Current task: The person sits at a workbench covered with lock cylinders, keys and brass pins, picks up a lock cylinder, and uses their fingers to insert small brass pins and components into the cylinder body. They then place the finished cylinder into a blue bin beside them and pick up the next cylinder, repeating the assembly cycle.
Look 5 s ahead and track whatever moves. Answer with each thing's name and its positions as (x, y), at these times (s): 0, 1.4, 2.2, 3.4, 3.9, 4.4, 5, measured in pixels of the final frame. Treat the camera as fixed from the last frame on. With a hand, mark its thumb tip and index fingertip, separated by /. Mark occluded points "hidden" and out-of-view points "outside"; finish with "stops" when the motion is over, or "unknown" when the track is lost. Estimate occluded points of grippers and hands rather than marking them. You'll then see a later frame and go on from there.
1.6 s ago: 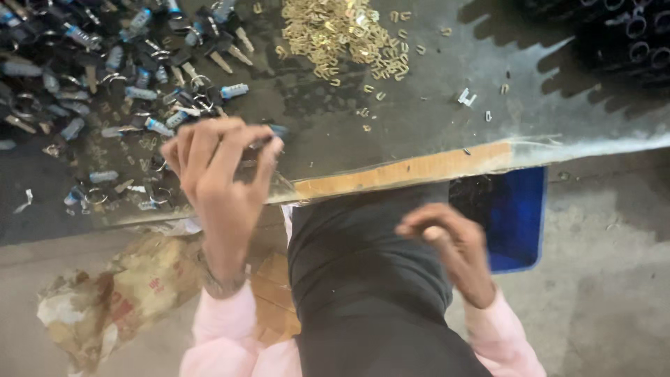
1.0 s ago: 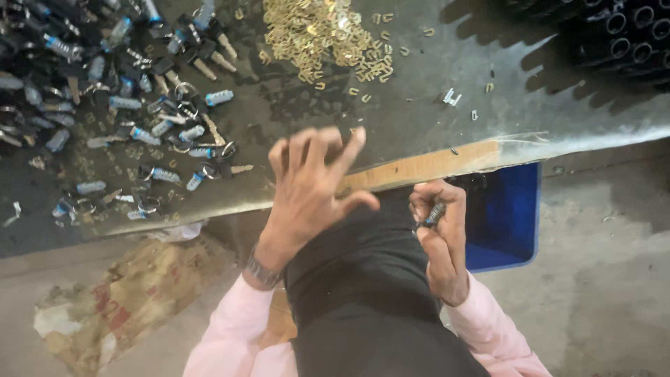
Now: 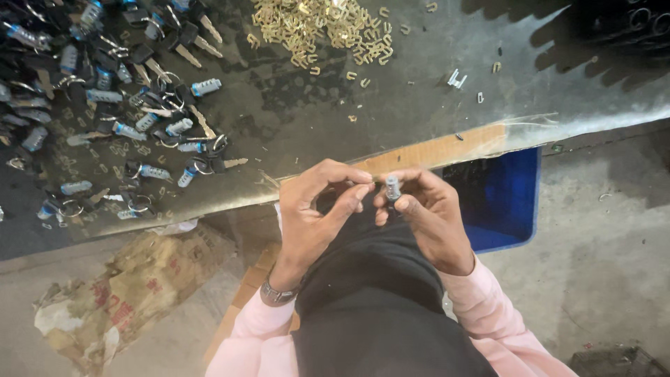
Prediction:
silver and blue lock cylinder with keys: (393, 191) (387, 194) (362, 235) (386, 200) (410, 215) (428, 228) hidden
silver and blue lock cylinder with keys: (194, 147) (194, 147) (194, 147) (194, 147) (194, 147) (194, 147) (254, 142)
black tubular lock housing: hidden hidden hidden (426, 201) (431, 216) (447, 225) hidden
left hand: (362, 188)/(362, 178) (376, 193)/(374, 185) (372, 245)/(367, 220) (374, 202)/(375, 199) (388, 219)/(390, 209) (393, 239)/(394, 209) (270, 158)/(262, 159)
right hand: (398, 197)/(387, 179) (394, 202)/(393, 192) (578, 85)/(614, 70) (453, 198)/(437, 184) (436, 194)/(433, 207) (459, 204)/(453, 210) (401, 213)/(371, 199)

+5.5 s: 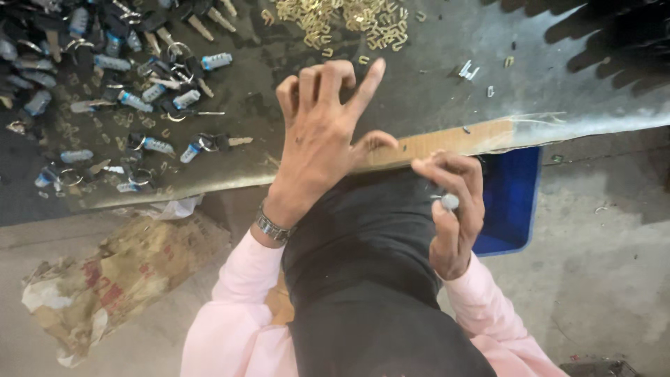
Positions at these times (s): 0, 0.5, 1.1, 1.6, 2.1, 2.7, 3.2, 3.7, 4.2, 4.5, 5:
silver and blue lock cylinder with keys: (448, 201) (403, 174) (393, 189) (394, 190) (400, 236) (364, 207) (385, 210) (389, 194) (402, 208) hidden hidden
black tubular lock housing: hidden hidden hidden hidden hidden hidden (489, 164) (425, 191) (420, 210) hidden hidden
left hand: (398, 147)/(377, 70) (340, 193)/(340, 189) (373, 187)/(374, 175) (382, 192)/(383, 184) (397, 242)/(399, 218) (374, 219)/(373, 197) (369, 209)/(390, 210) (378, 199)/(377, 195) (380, 212)/(382, 201) (393, 221)/(403, 211) (222, 85)/(209, 54)
right hand: (437, 207)/(424, 179) (416, 182)/(387, 173) (397, 200)/(389, 182) (388, 207)/(399, 191) (409, 231)/(440, 196) (609, 32)/outside (495, 181)/(506, 148) (451, 190)/(445, 173) (428, 192)/(430, 191) (418, 192)/(416, 203) (494, 184)/(505, 182)

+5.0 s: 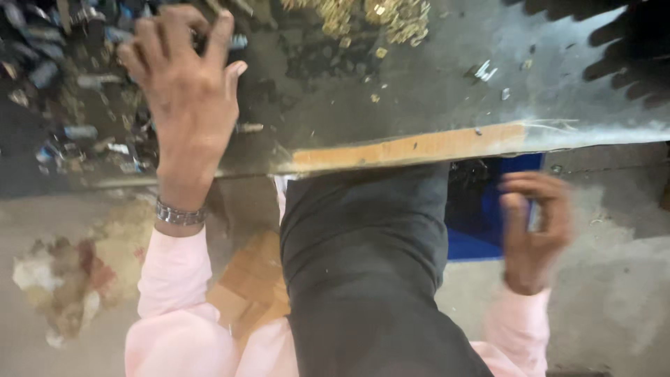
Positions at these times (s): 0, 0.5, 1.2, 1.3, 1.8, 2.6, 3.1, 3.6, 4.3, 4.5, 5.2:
silver and blue lock cylinder with keys: (237, 42) (384, 169) (416, 176) (409, 180) (400, 177) (390, 178) (391, 181) (391, 206) (389, 204) (394, 198) (397, 208)
black tubular lock housing: hidden hidden hidden hidden hidden hidden hidden hidden hidden outside (454, 183)
small brass U-shaped clip: hidden hidden hidden hidden hidden (387, 167) (389, 170) (386, 204) hidden hidden hidden
left hand: (234, 70)/(224, 37) (386, 112)/(379, 52) (340, 183)/(333, 178) (349, 179)/(345, 171) (367, 176)/(366, 170) (377, 173)/(377, 164) (381, 175)/(379, 168) (391, 210)/(397, 187) (399, 219)/(404, 197) (388, 204)/(409, 192) (387, 206)/(391, 204)
right hand: (501, 188)/(512, 186) (400, 144)/(382, 152) (416, 189)/(407, 174) (407, 184)/(406, 176) (405, 185)/(394, 172) (396, 189)/(395, 178) (395, 191)/(396, 183) (394, 217)/(404, 208) (650, 50)/outside (649, 48)/outside (480, 190)/(458, 166)

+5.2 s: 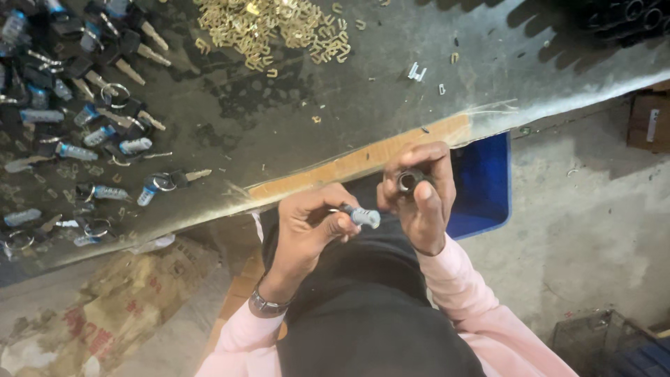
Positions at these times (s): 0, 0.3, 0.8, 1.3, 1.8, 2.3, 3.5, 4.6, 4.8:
silver and blue lock cylinder with keys: (362, 217) (361, 202) (375, 209) (393, 205) hidden hidden hidden hidden hidden
silver and blue lock cylinder with keys: (99, 135) (99, 135) (99, 135) (99, 135) (99, 135) (168, 126) (384, 168) (408, 163) (395, 158)
black tubular lock housing: (409, 182) (393, 197) (386, 206) (408, 199) hidden hidden hidden hidden hidden
left hand: (349, 219)/(355, 214) (351, 206)/(344, 196) (351, 229)/(363, 203) (381, 219)/(383, 192) (168, 139)/(81, 94) (190, 125)/(161, 106) (349, 163)/(353, 146) (374, 142)/(369, 67) (350, 188)/(351, 131)
right hand: (433, 185)/(412, 164) (417, 186)/(406, 178) (389, 190)/(390, 196) (423, 183)/(422, 199) (465, 161)/(473, 150) (412, 203)/(410, 180) (375, 174)/(380, 147) (393, 173)/(392, 154) (383, 169)/(382, 151)

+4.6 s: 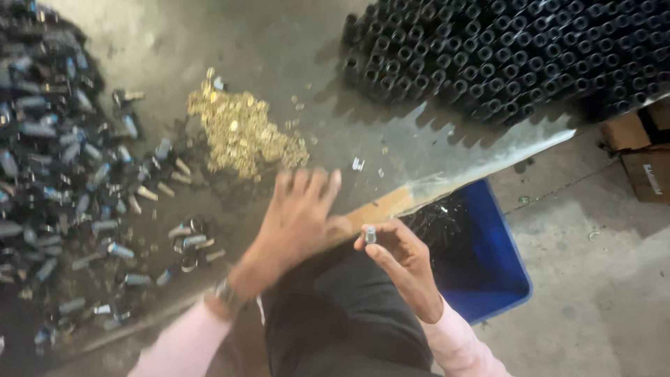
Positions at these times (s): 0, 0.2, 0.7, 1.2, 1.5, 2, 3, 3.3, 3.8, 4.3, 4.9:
silver and blue lock cylinder with keys: (370, 236) (359, 233) (344, 235) (333, 237) (331, 247) (329, 252) (293, 266) (276, 245) (298, 265) (331, 263) (354, 284)
black tubular lock housing: (351, 70) (351, 70) (351, 70) hidden hidden hidden hidden (351, 85) (357, 237) (363, 260) (371, 279)
left hand: (350, 224)/(334, 170) (336, 265)/(329, 218) (288, 251)/(289, 242) (293, 244)/(290, 232) (307, 253)/(300, 247) (314, 254)/(306, 248) (308, 272)/(304, 260) (274, 263)/(283, 234) (297, 277)/(307, 268) (328, 268)/(327, 266) (355, 289)/(352, 282)
right hand: (369, 247)/(366, 232) (360, 245)/(358, 230) (347, 247)/(346, 234) (341, 248)/(339, 235) (340, 258)/(341, 245) (339, 263)/(338, 252) unknown

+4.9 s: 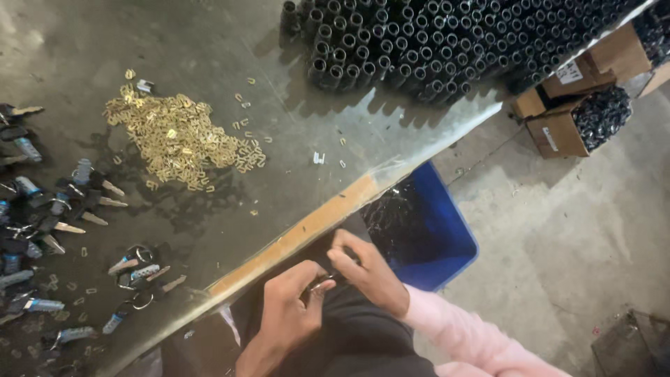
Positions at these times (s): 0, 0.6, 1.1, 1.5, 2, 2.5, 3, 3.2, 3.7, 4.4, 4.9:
silver and blue lock cylinder with keys: (327, 280) (344, 283) (342, 277) (342, 274) (344, 270) hidden hidden hidden hidden hidden hidden
silver and blue lock cylinder with keys: (144, 272) (144, 272) (144, 272) (144, 272) (144, 272) (144, 272) (144, 272) (174, 263) (163, 255) (139, 270) (126, 262)
black tubular lock housing: (342, 271) (358, 277) (356, 272) (355, 270) (355, 265) hidden hidden hidden hidden hidden hidden
left hand: (327, 284)/(324, 278) (348, 290)/(339, 288) (344, 281)/(336, 291) (343, 279)/(339, 291) (343, 284)/(338, 267) (308, 288)/(302, 271) (183, 283)/(142, 263) (187, 276)/(163, 260) (164, 274)/(152, 274) (135, 275)/(126, 272) (120, 280)/(106, 281)
right hand: (330, 252)/(339, 260) (350, 259)/(359, 268) (348, 253)/(356, 265) (348, 253)/(355, 265) (353, 245)/(357, 255) (391, 203)/(399, 191) (384, 216)/(380, 199) (389, 215)/(385, 200) (388, 208)/(390, 195) (383, 201)/(388, 181) (378, 233)/(377, 204)

